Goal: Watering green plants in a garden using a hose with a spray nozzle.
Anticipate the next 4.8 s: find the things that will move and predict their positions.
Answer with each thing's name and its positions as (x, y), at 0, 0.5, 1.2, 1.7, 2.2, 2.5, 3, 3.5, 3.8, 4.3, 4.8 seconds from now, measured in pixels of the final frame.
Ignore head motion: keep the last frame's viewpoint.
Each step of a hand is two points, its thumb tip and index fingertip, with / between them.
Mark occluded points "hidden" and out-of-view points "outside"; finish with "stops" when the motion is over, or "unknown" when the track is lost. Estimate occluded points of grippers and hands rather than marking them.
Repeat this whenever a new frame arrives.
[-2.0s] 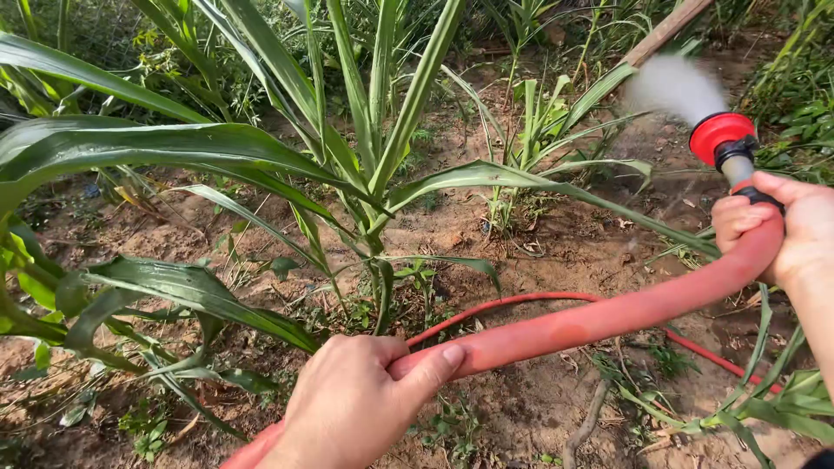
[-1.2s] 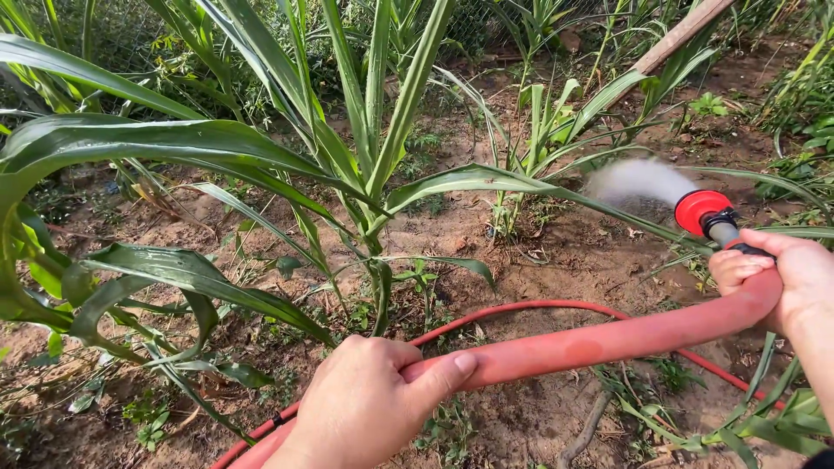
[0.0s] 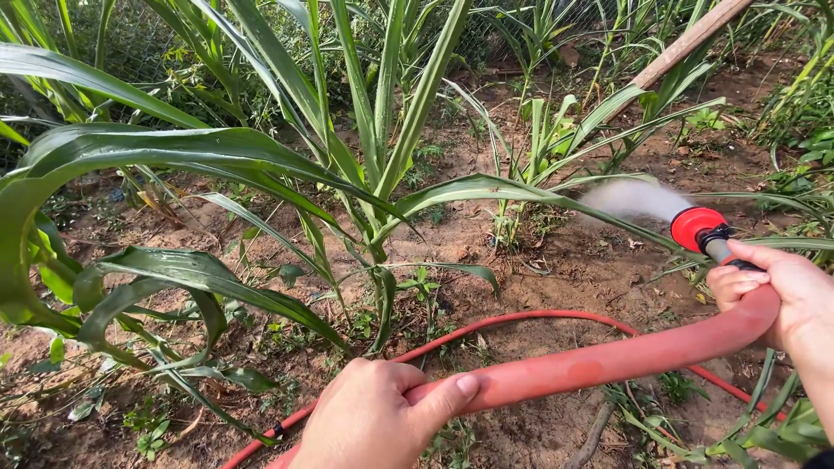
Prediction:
red garden hose with spray nozzle: (636, 356) (639, 349) (645, 351) (654, 338) (649, 333) (638, 325) (630, 317) (662, 317) (658, 328) (642, 339) (591, 339)
left hand: (471, 382)/(433, 425) (475, 366)/(406, 416) (487, 373)/(431, 418) (505, 360)/(438, 408) (500, 355)/(444, 399) (482, 336)/(437, 389) (441, 298)/(402, 365) (445, 303)/(416, 362) (440, 312)/(412, 371) (442, 315)/(407, 369) (371, 321)/(332, 366)
right hand: (726, 246)/(733, 265) (728, 253)/(743, 259) (728, 252)/(742, 257) (730, 240)/(742, 249) (728, 242)/(742, 247) (723, 238)/(739, 244) (730, 240)/(748, 246) (786, 202)/(800, 210) (769, 216)/(787, 224) (739, 251)/(744, 255) (699, 220)/(704, 217)

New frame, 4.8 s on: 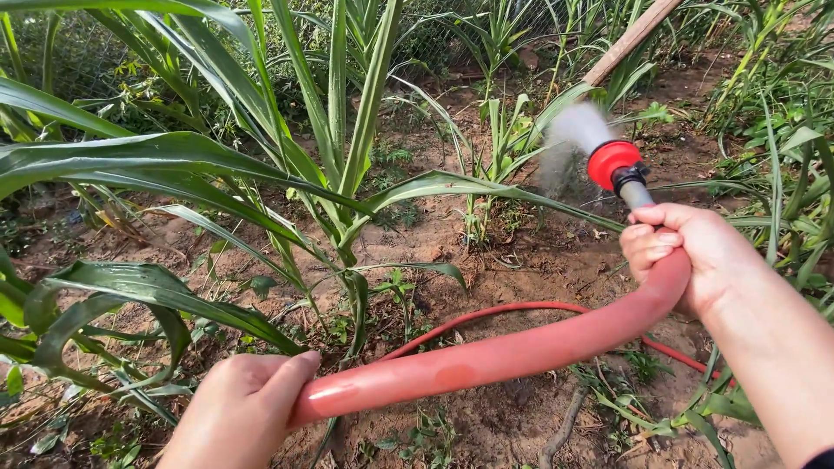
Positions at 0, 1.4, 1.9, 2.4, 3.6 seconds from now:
red garden hose with spray nozzle: (541, 349) (461, 384) (454, 399) (454, 403) (485, 382)
left hand: (316, 354)/(273, 410) (249, 404)/outside (249, 416)/outside (247, 410)/outside (260, 410)/outside
right hand: (637, 219)/(641, 216) (534, 294)/(548, 299) (531, 306)/(546, 314) (532, 309)/(549, 318) (557, 258)/(563, 257)

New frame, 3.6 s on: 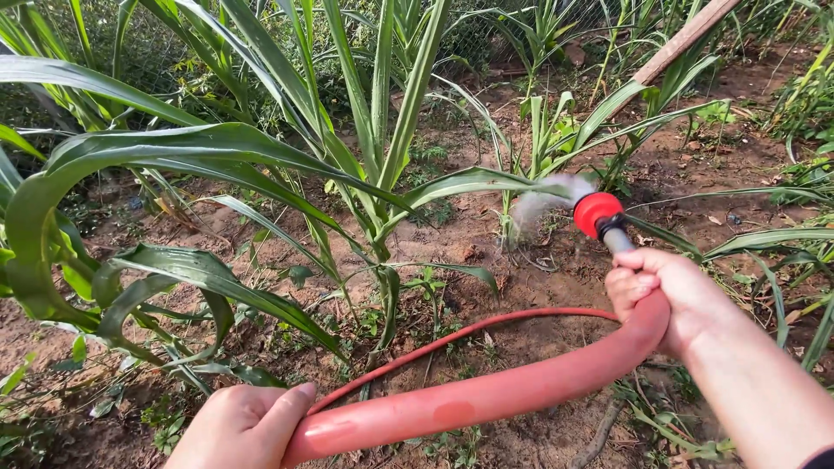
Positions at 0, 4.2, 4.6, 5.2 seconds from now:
red garden hose with spray nozzle: (534, 383) (563, 199) (550, 170) (552, 153)
right hand: (616, 262)/(624, 261) (561, 104)/(567, 98) (563, 99)/(569, 95) (552, 92)/(560, 96)

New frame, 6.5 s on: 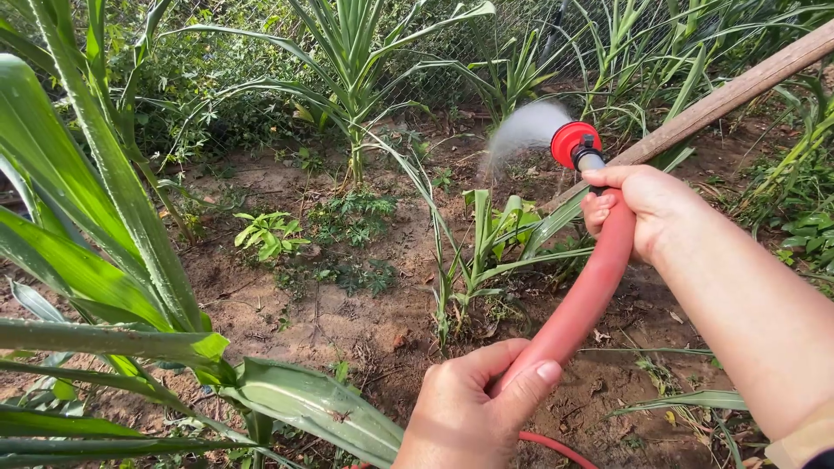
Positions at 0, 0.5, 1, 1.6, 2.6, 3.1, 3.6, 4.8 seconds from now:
red garden hose with spray nozzle: (593, 290) (592, 288) (595, 276) (597, 272) (600, 287) (600, 289) (601, 289) (584, 295)
right hand: (585, 182)/(592, 184) (582, 179)/(589, 180) (597, 153)/(608, 143) (599, 151)/(611, 136) (595, 175)/(601, 168) (595, 182)/(602, 176) (592, 184)/(601, 181) (579, 190)/(585, 193)

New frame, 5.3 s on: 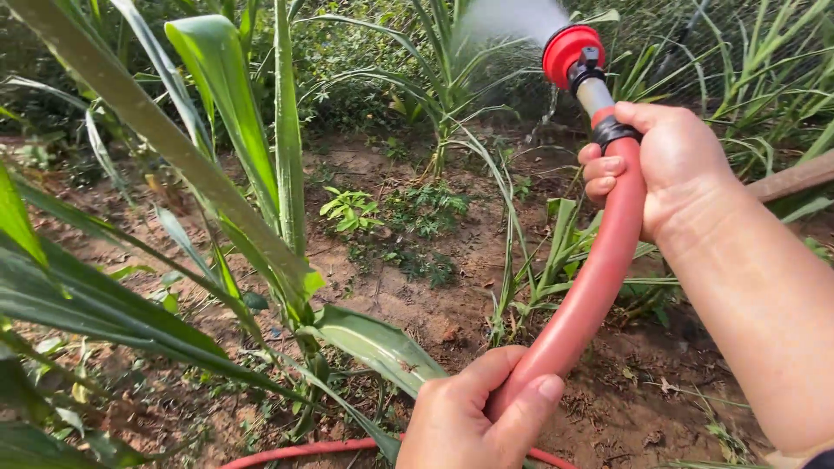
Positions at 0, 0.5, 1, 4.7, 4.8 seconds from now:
red garden hose with spray nozzle: (603, 271) (574, 254) (573, 255) (511, 287) (510, 288)
left hand: (550, 385)/(549, 365) (527, 384)/(524, 359) (521, 385)/(518, 369) (86, 296)/(78, 268) (200, 239)/(200, 234)
right hand: (613, 112)/(601, 125) (574, 82)/(566, 86) (579, 99)/(573, 104) (504, 162)/(499, 167) (502, 167)/(500, 171)

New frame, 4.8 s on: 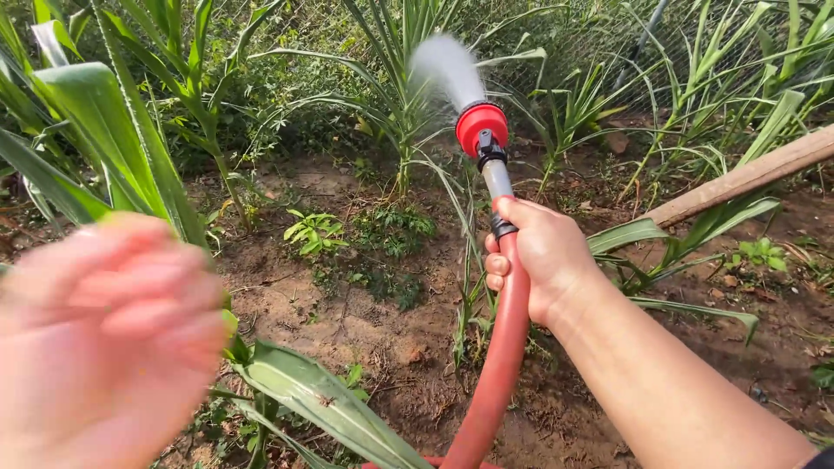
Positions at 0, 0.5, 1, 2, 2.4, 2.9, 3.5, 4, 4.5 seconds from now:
red garden hose with spray nozzle: (508, 339) (516, 331) (522, 331) (520, 353) (522, 355) stops
left hand: (166, 287)/(167, 281) (493, 357)/(522, 394) (513, 371)/(530, 403) (512, 393)/(528, 440) (514, 394)/(529, 441) stops
right hand: (498, 205)/(497, 209) (509, 199)/(502, 204) (510, 223)/(505, 226) (503, 277)/(499, 282) stops

